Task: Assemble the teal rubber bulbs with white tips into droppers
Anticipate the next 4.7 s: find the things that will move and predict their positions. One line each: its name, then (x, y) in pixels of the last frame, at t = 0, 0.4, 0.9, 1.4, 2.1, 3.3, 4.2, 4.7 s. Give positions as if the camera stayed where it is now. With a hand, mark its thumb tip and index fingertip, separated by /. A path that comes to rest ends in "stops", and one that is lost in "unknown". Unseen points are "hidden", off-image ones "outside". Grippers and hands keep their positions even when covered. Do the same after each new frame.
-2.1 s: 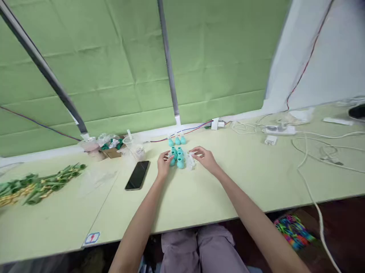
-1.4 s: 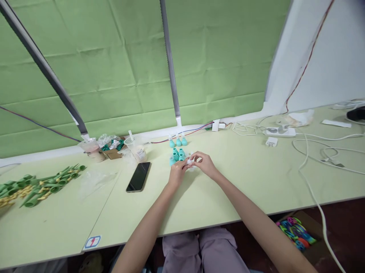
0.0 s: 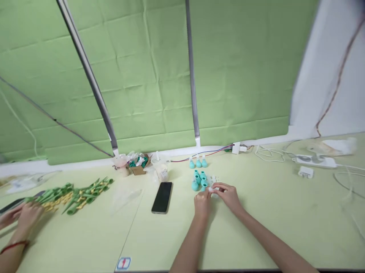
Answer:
white dropper tip: (211, 190) (212, 189) (213, 191) (213, 189) (208, 185) (212, 189) (192, 184) (196, 181)
left hand: (208, 192)/(210, 192) (209, 192)/(208, 186) (209, 192)/(209, 187) (210, 191)/(210, 185) (206, 186)/(204, 185) (212, 190)/(210, 190) (197, 186)/(192, 181) (199, 183)/(196, 178)
right hand: (212, 190)/(212, 190) (213, 191)/(214, 190) (213, 192)/(214, 189) (214, 191)/(215, 189) (226, 187)/(223, 186) (216, 194)/(214, 188) (224, 194)/(224, 193) (221, 185)/(220, 185)

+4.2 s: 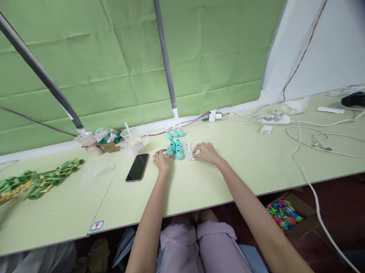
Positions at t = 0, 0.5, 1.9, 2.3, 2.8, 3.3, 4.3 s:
teal rubber bulb: (170, 153) (169, 152) (183, 157) (183, 160) stops
white dropper tip: (166, 153) (169, 149) (185, 151) (185, 153) (186, 154) (186, 153) (189, 155)
left hand: (170, 154)/(165, 151) (171, 150)/(169, 147) (184, 157)/(185, 153) (185, 159)/(185, 154) (185, 159)/(186, 154) (185, 159)/(186, 154) (186, 161)/(187, 157)
right hand: (194, 157)/(194, 156) (190, 149)/(190, 149) (189, 151)/(189, 152) (190, 153)/(188, 153) (191, 152)/(189, 154) (190, 153)/(190, 155) (196, 141)/(195, 145)

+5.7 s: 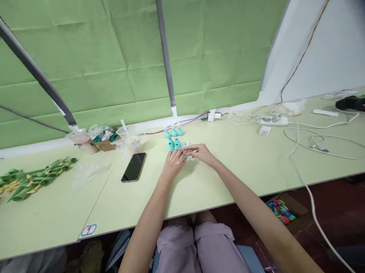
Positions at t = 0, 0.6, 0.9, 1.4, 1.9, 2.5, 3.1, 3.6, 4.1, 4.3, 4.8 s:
teal rubber bulb: hidden (182, 151) (159, 149) (162, 149) (169, 152) stops
white dropper tip: (186, 152) (187, 147) (206, 133) (189, 156) (188, 161) (188, 161) (188, 161) hidden hidden hidden hidden
teal rubber bulb: (180, 132) (180, 132) (180, 132) (180, 132) (180, 132) (180, 132) (175, 126) (170, 148) (150, 150) (158, 151) (164, 142)
white dropper tip: (179, 126) (179, 126) (179, 126) (179, 126) (179, 126) (179, 126) (175, 120) (173, 146) (150, 147) (155, 148) (161, 142)
left hand: (186, 158)/(187, 151) (185, 153)/(181, 153) (164, 147)/(160, 146) (166, 148)/(165, 145) (172, 151)/(167, 149) (161, 148)/(162, 148) (158, 147)/(158, 146) (172, 151)/(172, 145) (152, 147)/(149, 148) (158, 148)/(155, 148) (165, 143)/(163, 140)
right hand: (186, 153)/(183, 148) (186, 152)/(185, 148) (204, 135)/(203, 130) (188, 160)/(187, 156) (187, 162)/(185, 155) (189, 132)/(187, 127) (177, 123)/(173, 122) (176, 148)/(172, 146) (189, 142)/(188, 139) stops

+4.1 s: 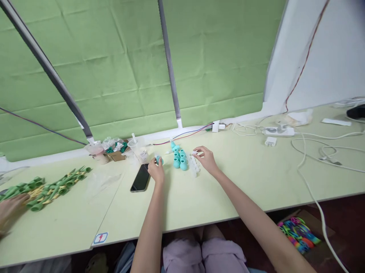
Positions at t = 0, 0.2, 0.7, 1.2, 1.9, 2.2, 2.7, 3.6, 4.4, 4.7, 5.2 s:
teal rubber bulb: (157, 161) (165, 161) (170, 153) stops
white dropper tip: (158, 158) (162, 158) (168, 153) (169, 148) hidden hidden hidden hidden hidden hidden hidden
white dropper tip: hidden hidden hidden (191, 154) (186, 160) (185, 160) (185, 161) (187, 161) (185, 160) (196, 163) (199, 165)
left hand: (160, 158)/(157, 158) (165, 159)/(162, 158) (172, 153)/(170, 151) (167, 150)/(165, 145) (185, 163)/(185, 159) (184, 163)/(185, 159) (186, 163)/(186, 158) (186, 164)/(186, 160) (184, 162)/(188, 157) (197, 163)/(197, 162) (201, 169)/(201, 169)
right hand: (194, 154)/(193, 151) (195, 153)/(193, 148) (194, 153)/(195, 149) (192, 155)/(193, 153) (188, 161)/(186, 158) (186, 161)/(185, 160) (187, 160)/(186, 155) (187, 160)/(188, 160) (199, 152)/(199, 148) (204, 155)/(201, 154) (203, 158)/(200, 157)

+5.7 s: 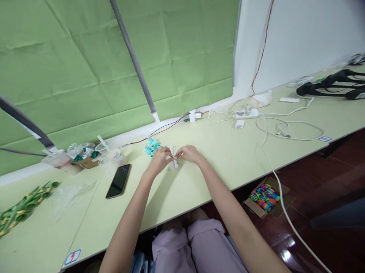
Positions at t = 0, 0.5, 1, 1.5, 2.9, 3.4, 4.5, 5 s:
left hand: (174, 159)/(173, 158) (138, 157)/(140, 157) (142, 158)/(144, 159) (143, 159)/(144, 159) (144, 155)/(144, 150) (143, 151)/(144, 150) (156, 132)/(155, 134) (150, 131)/(148, 129)
right hand: (180, 157)/(176, 157) (179, 160)/(175, 158) (180, 158)/(178, 157) (179, 160)/(178, 160) (176, 152)/(176, 153) stops

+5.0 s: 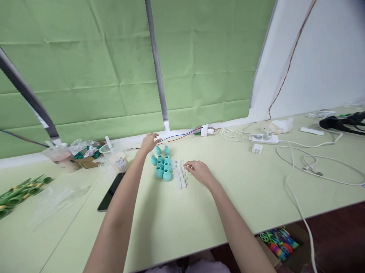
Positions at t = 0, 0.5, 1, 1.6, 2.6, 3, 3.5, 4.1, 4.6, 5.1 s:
teal rubber bulb: (154, 161) (154, 161) (169, 175) (169, 179) (156, 173) (163, 176) (171, 175) (175, 174) (134, 167) (142, 169)
white dropper tip: (152, 155) (151, 156) (174, 169) (175, 172) (162, 164) (171, 169) (176, 169) (179, 169) (184, 180) (182, 190)
left hand: (161, 140)/(159, 137) (153, 157)/(154, 155) (175, 176)/(176, 169) (172, 179)/(173, 174) (161, 171)/(161, 165) (167, 175)/(169, 167) (174, 177)/(171, 174) (180, 177)/(176, 174) (138, 164)/(139, 162) (147, 168)/(147, 162)
right hand: (186, 168)/(184, 168) (187, 169)/(185, 170) (179, 171)/(175, 170) (177, 173)/(177, 175) (191, 178)/(190, 178) (187, 172)/(187, 172) (175, 174)/(172, 169) (176, 175)/(176, 168) (186, 184)/(186, 171) (183, 195)/(179, 186)

